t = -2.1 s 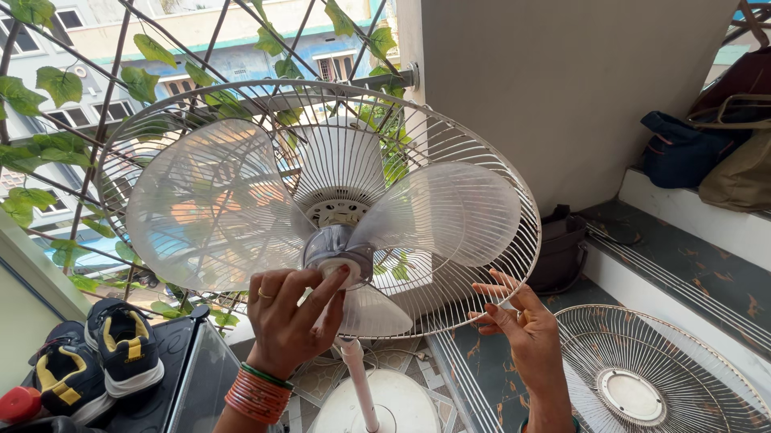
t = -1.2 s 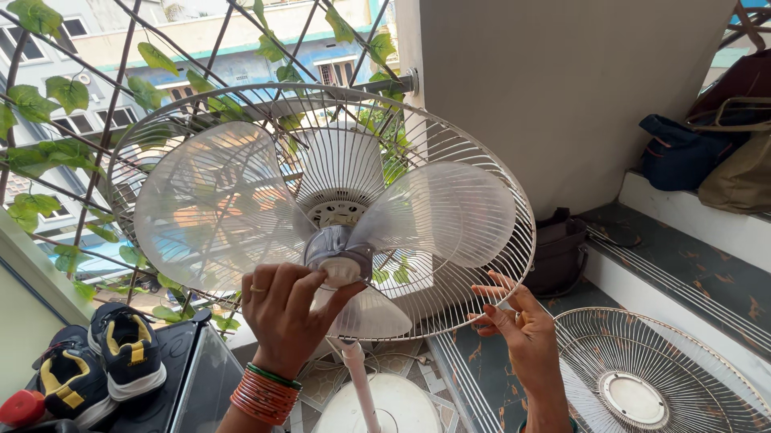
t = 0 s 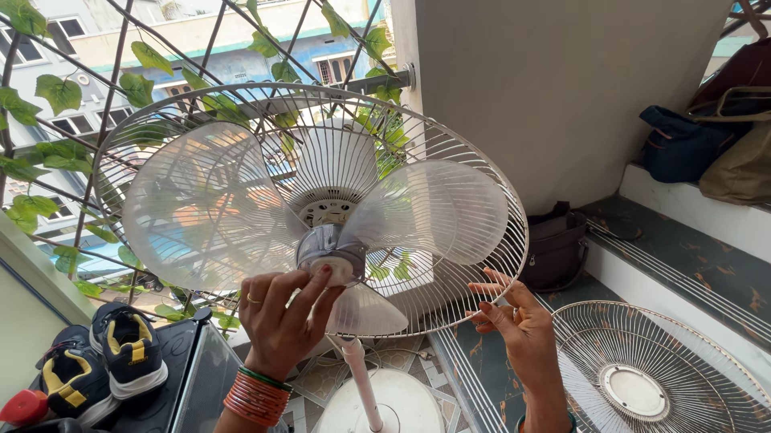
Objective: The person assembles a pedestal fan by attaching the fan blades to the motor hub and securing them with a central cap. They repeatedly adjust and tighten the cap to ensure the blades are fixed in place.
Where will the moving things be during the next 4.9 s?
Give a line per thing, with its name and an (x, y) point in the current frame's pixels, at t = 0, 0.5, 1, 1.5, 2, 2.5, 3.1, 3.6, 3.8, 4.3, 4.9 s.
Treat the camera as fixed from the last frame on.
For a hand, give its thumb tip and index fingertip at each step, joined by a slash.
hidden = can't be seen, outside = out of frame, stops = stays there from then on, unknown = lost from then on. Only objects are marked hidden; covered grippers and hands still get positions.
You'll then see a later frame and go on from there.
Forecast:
white round fan blade cap: (331, 272) (330, 271) (332, 271) (334, 280) (299, 299) (307, 298) (324, 274) (328, 276) (322, 278) (324, 273) (322, 267)
left hand: (342, 286)/(327, 270) (347, 288)/(337, 270) (347, 285)/(327, 267) (337, 295)/(323, 271) (299, 317)/(281, 288) (310, 314)/(291, 286) (327, 286)/(315, 269) (331, 291)/(317, 274) (328, 294)/(310, 277) (328, 287)/(314, 271) (332, 279)/(308, 267)

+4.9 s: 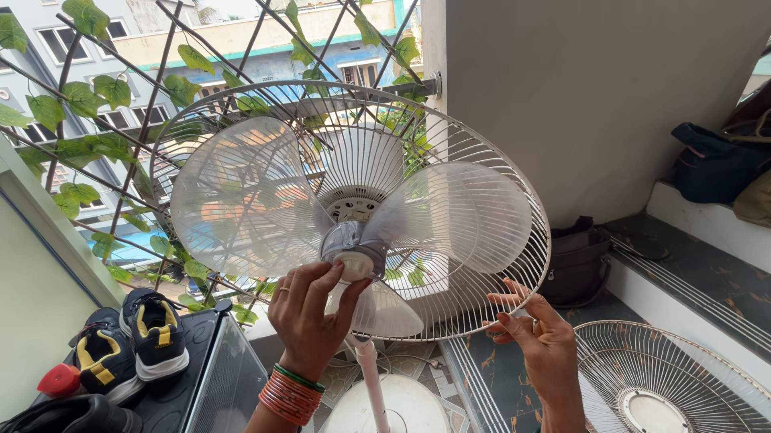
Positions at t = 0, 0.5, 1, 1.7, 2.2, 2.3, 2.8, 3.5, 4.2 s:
white round fan blade cap: (353, 266) (355, 272) (358, 272) (330, 309) (324, 301) (325, 297) (333, 303) (348, 281) (351, 277)
left hand: (361, 279)/(341, 265) (359, 285)/(347, 264) (375, 285)/(340, 278) (331, 323)/(317, 294) (316, 318)/(312, 285) (322, 321)/(316, 284) (327, 319)/(324, 285) (357, 293)/(337, 277) (359, 287)/(339, 272)

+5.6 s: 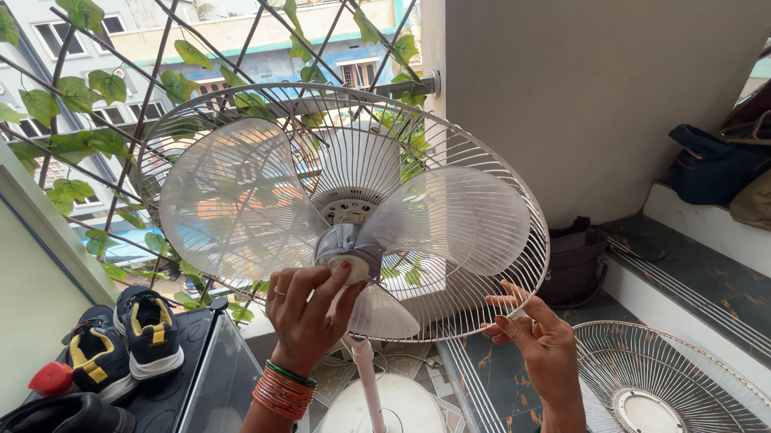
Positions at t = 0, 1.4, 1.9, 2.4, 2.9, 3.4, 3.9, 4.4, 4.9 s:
white round fan blade cap: (348, 269) (352, 271) (354, 272) (350, 278) (339, 289) (352, 276) (355, 270) stops
left hand: (362, 280)/(345, 266) (363, 284)/(341, 268) (358, 284)/(344, 264) (355, 291)/(336, 269) (347, 303)/(327, 279) (356, 288)/(339, 272) (364, 284)/(343, 271) (370, 280)/(350, 267) (372, 283)/(352, 265)

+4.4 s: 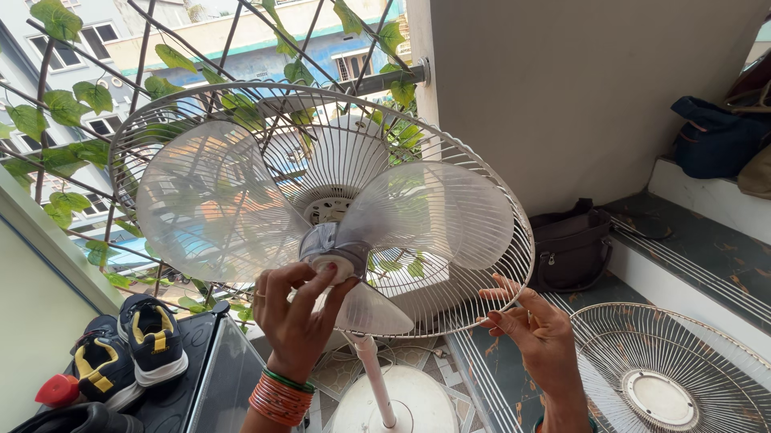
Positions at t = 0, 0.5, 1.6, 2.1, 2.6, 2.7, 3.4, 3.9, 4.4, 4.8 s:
left hand: (353, 280)/(330, 269) (356, 283)/(333, 267) (352, 279)/(319, 270) (344, 285)/(340, 267) (346, 284)/(331, 271) (342, 283)/(326, 267) (336, 295)/(344, 284) (336, 287)/(331, 269) (337, 293)/(348, 276) (349, 288)/(326, 276)

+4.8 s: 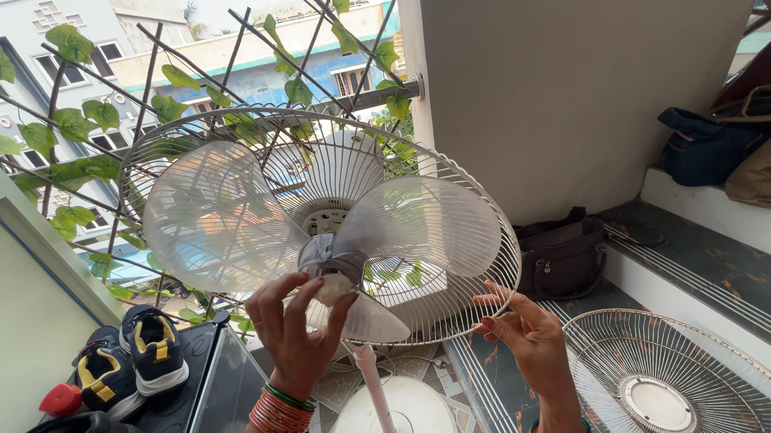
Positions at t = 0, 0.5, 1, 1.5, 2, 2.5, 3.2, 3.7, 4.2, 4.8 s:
white round fan blade cap: (334, 289) (333, 285) (326, 339) (360, 364) (386, 310) (355, 278) (321, 265) (326, 260) stops
left hand: (346, 293)/(324, 282) (344, 294)/(316, 282) (343, 348)/(310, 324) (366, 371)/(340, 350) (321, 343)/(299, 322) (332, 324)/(316, 279) (295, 343)/(315, 279) (286, 345)/(310, 278) (280, 346)/(314, 279) (273, 352)/(312, 278)
right hand: (488, 319)/(489, 287) (490, 320)/(492, 288) (509, 305)/(524, 281) (373, 381)/(380, 352) (387, 337)/(403, 292) (362, 297)/(362, 276) (334, 276)/(316, 271) (337, 272)/(322, 267) (322, 274)/(340, 264) (321, 277)/(331, 256)

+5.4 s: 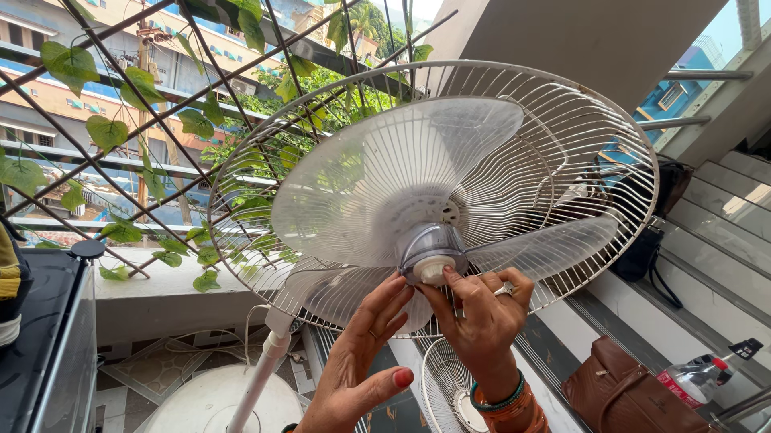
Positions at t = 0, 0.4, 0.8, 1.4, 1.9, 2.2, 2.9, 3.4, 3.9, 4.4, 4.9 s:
right hand: (422, 286)/(446, 278) (413, 286)/(432, 273) (418, 285)/(452, 279) (426, 285)/(451, 280) (417, 275)/(452, 288) (429, 282)/(447, 270) (433, 284)/(438, 273) (427, 286)/(429, 274) (423, 281)/(431, 274) (425, 281)/(435, 270) (427, 279)/(438, 268)

